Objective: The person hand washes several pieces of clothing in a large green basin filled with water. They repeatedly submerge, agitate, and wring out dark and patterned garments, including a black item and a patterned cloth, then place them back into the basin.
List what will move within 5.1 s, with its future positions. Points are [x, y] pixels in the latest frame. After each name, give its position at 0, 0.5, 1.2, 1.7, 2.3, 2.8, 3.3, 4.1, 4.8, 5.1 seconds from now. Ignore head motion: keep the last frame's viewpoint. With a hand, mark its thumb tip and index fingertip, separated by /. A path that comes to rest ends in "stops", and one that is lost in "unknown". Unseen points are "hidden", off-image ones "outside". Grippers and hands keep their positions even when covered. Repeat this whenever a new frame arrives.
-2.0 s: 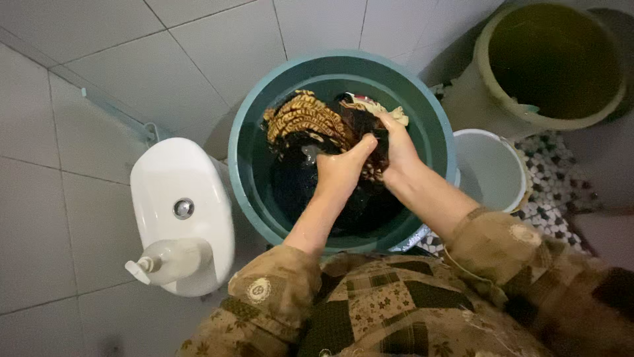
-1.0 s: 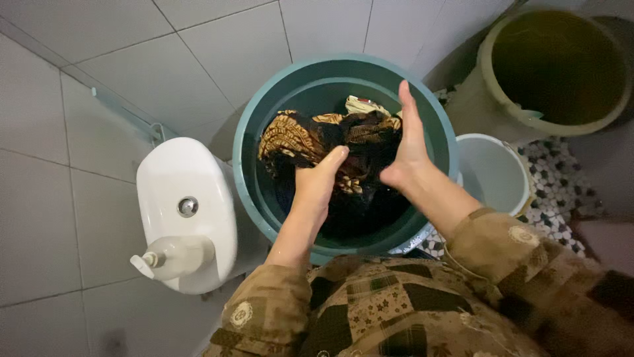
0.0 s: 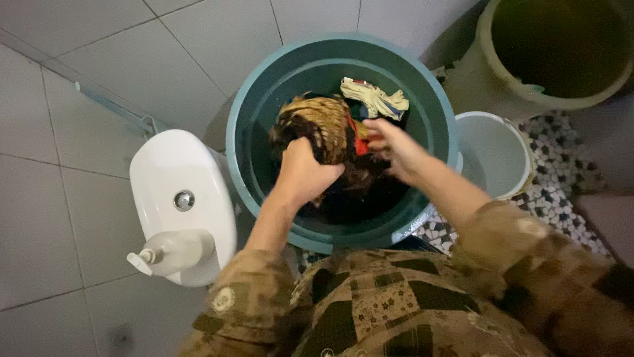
brown and gold patterned cloth: [322, 134] [381, 180] [358, 191] [408, 153] [365, 201] stops
dark navy garment: [337, 203] [337, 203] [337, 203] [337, 203] [337, 203] [297, 118] [332, 117] [354, 145] [339, 178] [374, 167]
left hand: [340, 165]/[325, 156] [342, 180]/[364, 166] [336, 176]/[355, 179] [360, 168]/[357, 172] [299, 159]/[273, 162] [285, 145]/[289, 151] [349, 132]/[350, 130] [299, 139]/[312, 135] [355, 182]/[360, 184] [330, 171]/[333, 178]
right hand: [367, 122]/[365, 128] [388, 149]/[378, 150] [350, 190]/[373, 177] [407, 177]/[426, 152] [356, 194]/[353, 161] [347, 193]/[350, 175] [351, 127]/[343, 141] [393, 101]/[383, 94] [358, 130]/[348, 136] [381, 133]/[367, 109]

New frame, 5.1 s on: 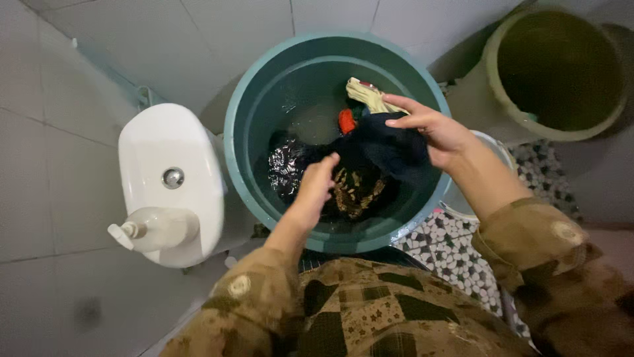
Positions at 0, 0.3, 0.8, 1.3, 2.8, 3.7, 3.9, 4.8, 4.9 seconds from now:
dark navy garment: [391, 147] [396, 159] [382, 124] [376, 109] [358, 132] [368, 131] [338, 141] [356, 149] [359, 149]
left hand: [332, 158]/[333, 167] [348, 126]/[370, 144] [306, 106]/[305, 116] [296, 107]/[301, 107] [291, 137]/[283, 133] [336, 128]/[360, 147] [359, 127]/[371, 139] [351, 111]/[365, 123] [345, 106]/[364, 122]
right hand: [391, 124]/[379, 100] [385, 140]/[370, 110] [457, 100]/[454, 87] [479, 89]/[469, 81] [452, 98]/[455, 82] [328, 174]/[350, 180] [320, 158]/[345, 174] [362, 108]/[368, 115] [365, 105]/[366, 111]

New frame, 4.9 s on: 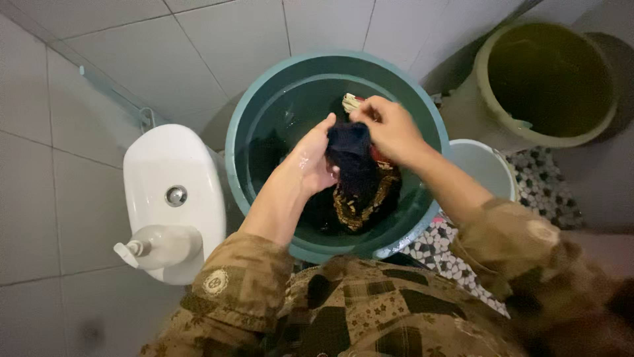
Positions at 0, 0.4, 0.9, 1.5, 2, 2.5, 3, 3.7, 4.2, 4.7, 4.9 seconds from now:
dark navy garment: [352, 154] [339, 152] [355, 170] [332, 195] [345, 155] [331, 158] [334, 214] [348, 165] [327, 152] [336, 158] [321, 148]
left hand: [337, 115]/[356, 129] [333, 123]/[353, 139] [360, 140]/[362, 148] [350, 117]/[357, 124] [326, 136]/[350, 138] [326, 134]/[343, 142] [345, 136]/[358, 144] [336, 133]/[342, 148] [308, 127]/[339, 145] [336, 129]/[338, 141] [323, 119]/[326, 127]
right hand: [355, 113]/[357, 118] [340, 140]/[341, 139] [346, 132]/[357, 151] [329, 141]/[341, 156] [340, 130]/[345, 136] [341, 158]/[339, 159] [323, 140]/[336, 160] [346, 128]/[359, 144] [330, 153]/[340, 146] [325, 170]/[341, 169] [329, 147]/[338, 152]

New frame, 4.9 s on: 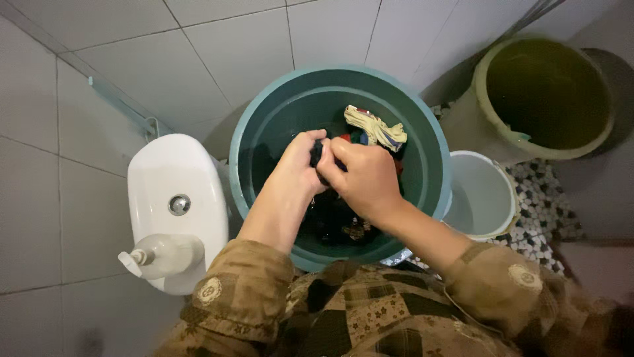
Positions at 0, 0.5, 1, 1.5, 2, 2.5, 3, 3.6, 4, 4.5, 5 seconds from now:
dark navy garment: [321, 159] [336, 179] [344, 164] [327, 164] [335, 177] [326, 214] [336, 170] [307, 176] [320, 158] [350, 172] [344, 162]
left hand: [324, 131]/[327, 139] [333, 140]/[343, 144] [327, 137]/[333, 144] [315, 137]/[339, 139] [331, 141]/[345, 156] [329, 128]/[340, 138] [300, 137]/[339, 152] [306, 150]/[316, 158] [329, 140]/[340, 143] [346, 138]/[350, 148] [323, 127]/[353, 151]
right hand: [329, 158]/[338, 163] [318, 146]/[332, 158] [346, 137]/[357, 147] [324, 155]/[331, 158] [317, 132]/[331, 149] [315, 161]/[325, 171] [328, 152]/[336, 155] [292, 202]/[318, 194] [311, 166]/[322, 177] [345, 138]/[352, 152] [344, 166]/[344, 151]

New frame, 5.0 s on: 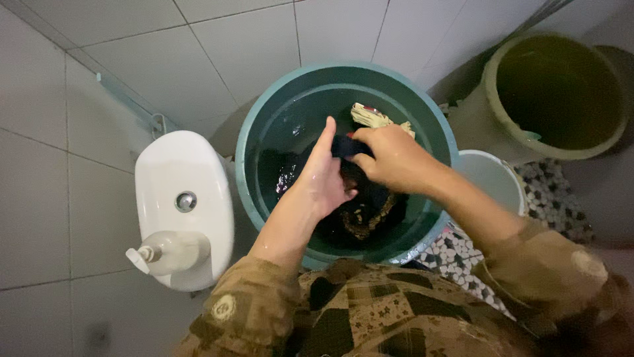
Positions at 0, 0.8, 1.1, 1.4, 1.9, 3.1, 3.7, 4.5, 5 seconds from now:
dark navy garment: [350, 159] [340, 150] [333, 165] [351, 177] [322, 166] [349, 180] [324, 167] [342, 217] [351, 188]
left hand: [328, 123]/[359, 147] [338, 133]/[346, 139] [346, 136]/[353, 145] [334, 139]/[347, 148] [297, 137]/[330, 147] [335, 130]/[347, 139] [303, 122]/[333, 137] [337, 133]/[349, 140] [317, 129]/[363, 142]
right hand: [350, 162]/[349, 147] [324, 156]/[347, 171] [324, 167]/[347, 178] [354, 142]/[358, 138] [336, 170]/[327, 158] [348, 140]/[354, 146] [324, 187]/[349, 192] [325, 157]/[339, 172] [351, 160]/[354, 154]

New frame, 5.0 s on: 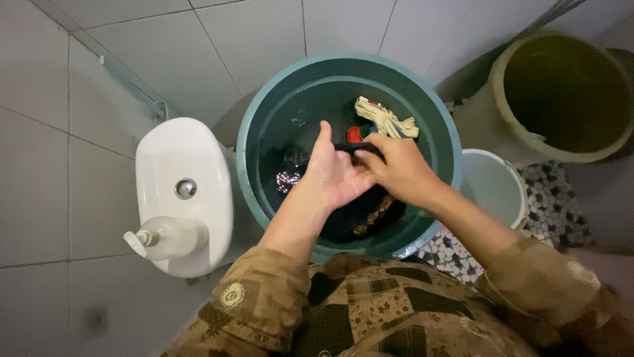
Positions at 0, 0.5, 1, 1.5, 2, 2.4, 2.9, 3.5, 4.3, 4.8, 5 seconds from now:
dark navy garment: [357, 183] [354, 184] [358, 189] [356, 194] [374, 151] [374, 203] [393, 165] [389, 164] [382, 158] [381, 148] [392, 149]
left hand: [325, 122]/[371, 138] [352, 154]/[360, 157] [356, 154]/[363, 160] [338, 152]/[361, 172] [366, 203]/[354, 176] [367, 180]/[367, 184] [345, 158]/[334, 153] [392, 149]/[404, 154] [405, 177]/[408, 169] [401, 185]/[386, 156] [395, 186]/[334, 115]
right hand: [358, 156]/[362, 150] [342, 149]/[355, 158] [348, 152]/[357, 163] [362, 191]/[361, 188] [382, 123]/[369, 127] [388, 218]/[408, 166] [408, 154]/[391, 152] [396, 136]/[414, 150] [383, 115]/[375, 119] [372, 131]/[383, 117] [385, 132]/[387, 116]

